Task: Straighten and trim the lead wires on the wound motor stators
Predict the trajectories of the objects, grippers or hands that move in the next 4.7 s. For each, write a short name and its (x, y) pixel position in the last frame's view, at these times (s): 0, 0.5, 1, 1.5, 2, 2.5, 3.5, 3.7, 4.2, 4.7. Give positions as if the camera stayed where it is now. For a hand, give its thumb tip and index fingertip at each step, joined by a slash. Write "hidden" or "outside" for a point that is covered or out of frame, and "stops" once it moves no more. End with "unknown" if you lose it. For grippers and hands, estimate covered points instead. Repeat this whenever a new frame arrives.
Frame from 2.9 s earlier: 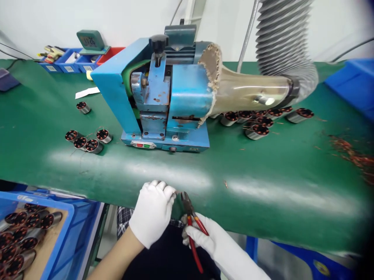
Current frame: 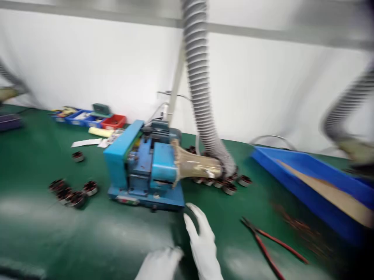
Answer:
copper-wound motor stator: (78, 200) (78, 200) (117, 231) (144, 246) (144, 247) (143, 249) (143, 250) (142, 249) (139, 251) (138, 248)
left hand: (181, 277)/(185, 259) (130, 258)/(128, 245) (106, 237)/(115, 228) (147, 254)/(140, 220) (146, 263)/(143, 222) (147, 265)/(145, 225) (148, 264)/(145, 225) (147, 265)/(145, 226) (141, 266)/(141, 233) outside/(194, 248)

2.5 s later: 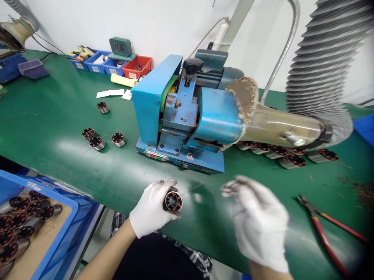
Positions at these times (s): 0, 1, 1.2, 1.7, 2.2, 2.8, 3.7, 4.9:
left hand: (177, 214)/(175, 183) (177, 214)/(176, 183) (176, 214)/(176, 185) (171, 213)/(171, 190) outside/(253, 231) (181, 205)/(187, 200) (174, 216)/(177, 192) (180, 223)/(188, 215)
right hand: (228, 189)/(226, 181) (191, 204)/(189, 210) (195, 203)/(193, 208) (207, 201)/(191, 196) (184, 203)/(183, 194) (185, 202)/(188, 218) (193, 205)/(181, 197) (201, 214)/(201, 229)

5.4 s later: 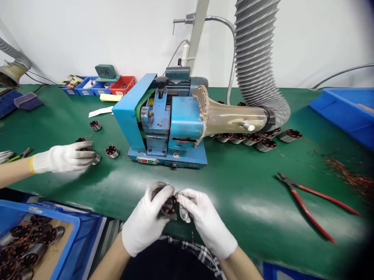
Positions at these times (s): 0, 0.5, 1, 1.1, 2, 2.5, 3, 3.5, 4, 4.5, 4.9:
copper-wound motor stator: (168, 204) (158, 202) (163, 198) (161, 200) (160, 203) (161, 202) (160, 202) (160, 208) (163, 210) stops
left hand: (162, 209)/(174, 199) (163, 216)/(160, 193) (163, 217)/(153, 183) (162, 217)/(157, 181) (167, 219)/(163, 185) (168, 215)/(161, 197) (166, 217)/(161, 190) (168, 227)/(166, 196) (164, 218)/(165, 200) (162, 214)/(164, 192) (167, 215)/(166, 194)
right hand: (176, 196)/(181, 208) (201, 193)/(188, 195) (166, 204)/(163, 194) (166, 205)/(162, 195) (164, 177)/(165, 187) (171, 192)/(173, 198) (179, 183)/(178, 180) (179, 207)/(168, 203) (180, 207)/(183, 221) (179, 203)/(184, 218) (178, 201)/(186, 216)

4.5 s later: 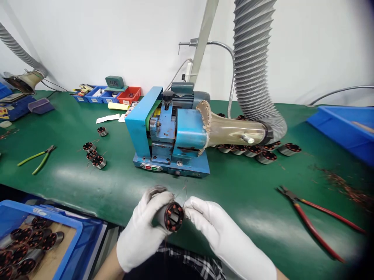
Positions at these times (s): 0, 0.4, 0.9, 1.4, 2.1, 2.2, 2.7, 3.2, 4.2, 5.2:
copper-wound motor stator: (171, 216) (169, 217) (165, 213) (163, 210) (163, 212) (163, 212) (165, 214) (163, 210) (164, 217) (168, 211)
left hand: (167, 221)/(169, 199) (172, 222)/(172, 200) (164, 215)/(167, 202) (164, 222)/(166, 198) (169, 228)/(168, 204) (168, 228)/(167, 202) (167, 228)/(173, 205) (164, 220)/(170, 211) (157, 218)/(166, 203) (177, 226)/(174, 187)
right hand: (184, 210)/(189, 224) (183, 208)/(190, 223) (175, 210)/(181, 222) (191, 205)/(188, 209) (185, 196)/(184, 202) (183, 202)/(178, 198) (183, 212)/(181, 221) (183, 205)/(187, 220) (172, 209)/(179, 223) (172, 218)/(165, 208)

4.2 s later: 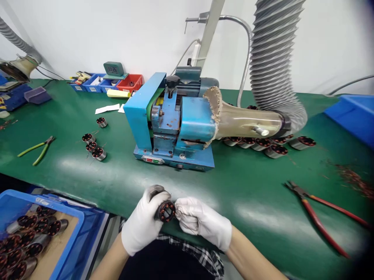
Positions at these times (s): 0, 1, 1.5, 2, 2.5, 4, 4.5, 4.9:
red-handled cutting pliers: (310, 202) (310, 202) (310, 202) (296, 204) (215, 253) (278, 208) (216, 238) (195, 228)
copper-wound motor stator: (165, 211) (169, 205) (167, 205) (179, 210) (184, 218) (165, 202) (169, 206) (173, 209)
left hand: (158, 211)/(167, 196) (179, 220)/(176, 181) (169, 209)/(178, 194) (178, 214)/(180, 212) (189, 223)/(186, 222) (161, 245)/(168, 211) (174, 207)/(174, 209) (175, 207)/(178, 208)
right hand: (174, 203)/(181, 217) (173, 211)/(166, 201) (262, 181)/(257, 183) (281, 205)/(286, 214) (213, 270)/(207, 261) (275, 201)/(268, 192) (207, 244)/(207, 252) (186, 233)/(188, 242)

